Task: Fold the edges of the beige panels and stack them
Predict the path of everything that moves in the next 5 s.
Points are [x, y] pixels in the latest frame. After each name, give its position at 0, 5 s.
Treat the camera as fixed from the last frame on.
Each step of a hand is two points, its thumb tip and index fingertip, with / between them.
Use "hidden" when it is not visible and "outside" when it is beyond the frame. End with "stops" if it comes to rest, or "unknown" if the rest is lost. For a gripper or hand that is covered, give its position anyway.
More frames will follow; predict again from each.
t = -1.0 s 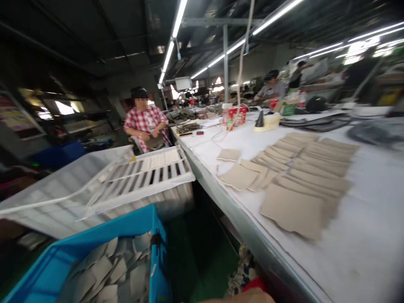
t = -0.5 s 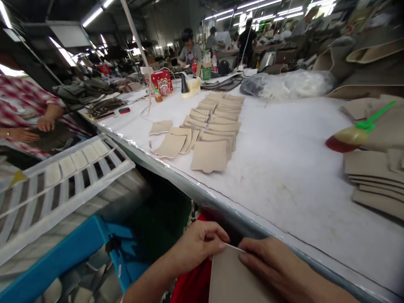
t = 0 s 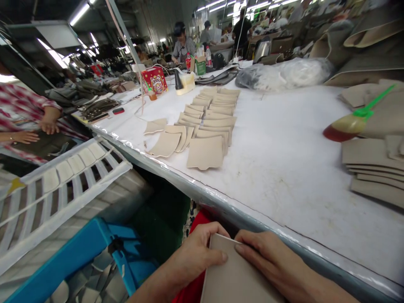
beige panel with tab: [205, 154] [218, 143]
row of overlapping beige panels: [218, 120] [225, 129]
right hand: [234, 244]/[239, 263] [230, 99]/[229, 103]

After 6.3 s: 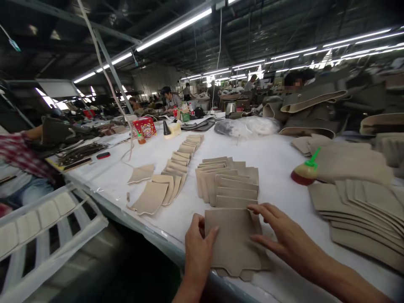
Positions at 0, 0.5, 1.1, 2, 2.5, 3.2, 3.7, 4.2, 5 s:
beige panel with tab: [232, 240] [212, 237] outside outside outside outside outside outside outside
beige panel with tab: hidden [241, 241] [221, 228] [252, 257] stops
left hand: [215, 226]/[208, 229] [199, 216]/[194, 222] [221, 256]/[216, 245] [220, 268]/[233, 265] [223, 254]/[224, 244] outside outside outside outside
right hand: [254, 231]/[247, 211] [245, 237]/[234, 219] [236, 233]/[226, 224] [276, 202]/[266, 209] [321, 297]/[310, 291] outside outside outside outside

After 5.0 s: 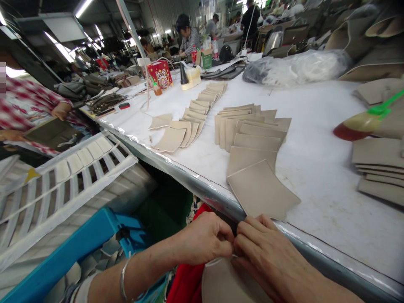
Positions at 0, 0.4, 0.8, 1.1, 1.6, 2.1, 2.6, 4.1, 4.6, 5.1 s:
beige panel with tab: [227, 284] [226, 277] [235, 279] [233, 281] [235, 282] [243, 284] [248, 281] hidden hidden hidden
left hand: [227, 253]/[226, 257] [221, 238]/[227, 247] [227, 256]/[231, 251] [223, 253]/[229, 258] [228, 256]/[235, 263] [234, 255]/[236, 268] [243, 254]/[245, 266] unknown
right hand: [230, 249]/[239, 257] [238, 274]/[252, 292] [253, 249]/[239, 259] [249, 251]/[240, 263] [244, 250]/[244, 266] [251, 256]/[256, 270] [255, 254]/[269, 266] [289, 235]/[288, 233] unknown

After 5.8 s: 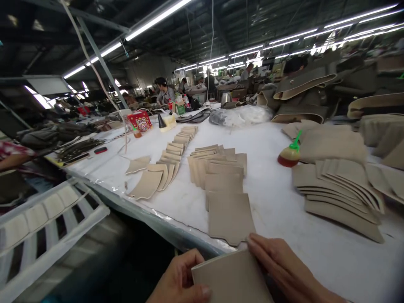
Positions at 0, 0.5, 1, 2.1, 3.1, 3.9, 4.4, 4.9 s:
beige panel with tab: [232, 282] outside outside outside outside outside outside outside
left hand: [210, 295]/[201, 278] outside/[190, 297] outside outside outside outside outside outside
right hand: [249, 233]/[263, 257] [235, 279]/[238, 286] outside outside outside outside outside outside

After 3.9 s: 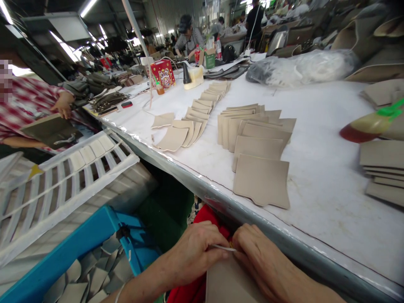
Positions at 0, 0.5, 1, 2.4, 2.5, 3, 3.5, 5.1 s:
beige panel with tab: [229, 279] [236, 282] [240, 282] [337, 229] outside outside stops
fanned stack of curved beige panels: [384, 168] [384, 168] [384, 168] [384, 168] [384, 168] outside outside outside
left hand: [230, 255]/[232, 260] [236, 252]/[236, 266] [241, 254]/[245, 261] unknown
right hand: [240, 248]/[238, 262] [245, 259]/[247, 268] [254, 258]/[262, 271] outside unknown

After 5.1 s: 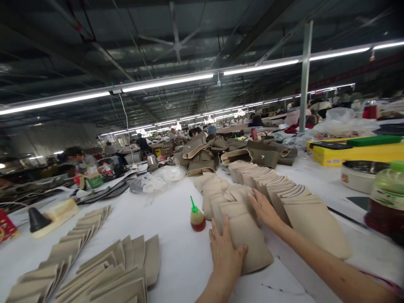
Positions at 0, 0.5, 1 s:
small bunch of beige panels: [243, 199] [240, 189] [236, 177]
left hand: [242, 251]/[225, 218] [247, 256]/[225, 220] [247, 244]/[223, 215]

